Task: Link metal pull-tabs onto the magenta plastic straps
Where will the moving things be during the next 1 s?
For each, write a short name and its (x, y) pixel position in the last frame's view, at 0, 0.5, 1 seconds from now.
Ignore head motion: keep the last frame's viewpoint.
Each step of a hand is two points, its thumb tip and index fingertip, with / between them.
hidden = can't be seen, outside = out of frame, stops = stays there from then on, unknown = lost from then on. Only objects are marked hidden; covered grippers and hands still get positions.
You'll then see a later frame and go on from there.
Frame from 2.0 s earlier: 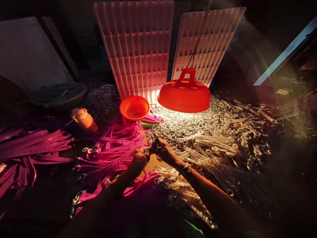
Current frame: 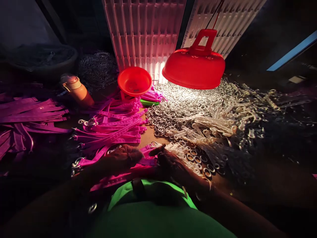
magenta plastic strap: (121, 177) (126, 165) hidden
right hand: (160, 154)/(152, 159) (159, 160)/(161, 154) (188, 124)/(180, 118)

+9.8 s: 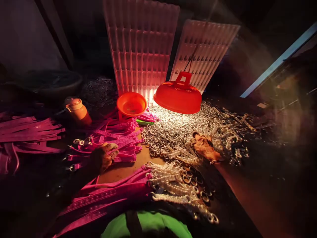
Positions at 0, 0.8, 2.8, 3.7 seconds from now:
magenta plastic strap: (103, 162) (130, 150) (134, 155) (130, 163)
left hand: (121, 147)/(121, 144) (133, 150)/(133, 144) (144, 150)/(144, 151) (142, 150)/(140, 153)
right hand: (195, 142)/(192, 139) (159, 135)/(160, 137) (155, 141)/(155, 143) (148, 146)/(146, 148)

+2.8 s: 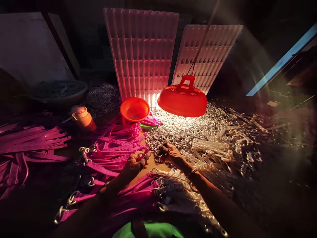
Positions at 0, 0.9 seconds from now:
magenta plastic strap: (139, 162) (135, 170)
right hand: (160, 146)/(160, 149) (153, 153)/(151, 154)

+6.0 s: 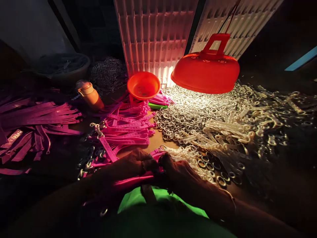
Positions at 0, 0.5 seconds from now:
magenta plastic strap: (133, 180) (151, 179)
left hand: (159, 164)/(157, 173) (163, 176)/(161, 188)
right hand: (163, 176)/(161, 170) (161, 191)/(158, 181)

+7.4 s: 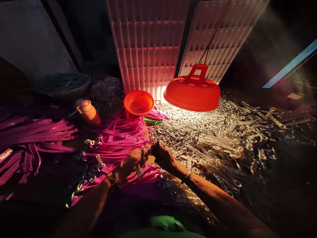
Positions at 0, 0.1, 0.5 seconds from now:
right hand: (155, 151)/(154, 153) (155, 151)/(154, 154) (165, 127)/(165, 130)

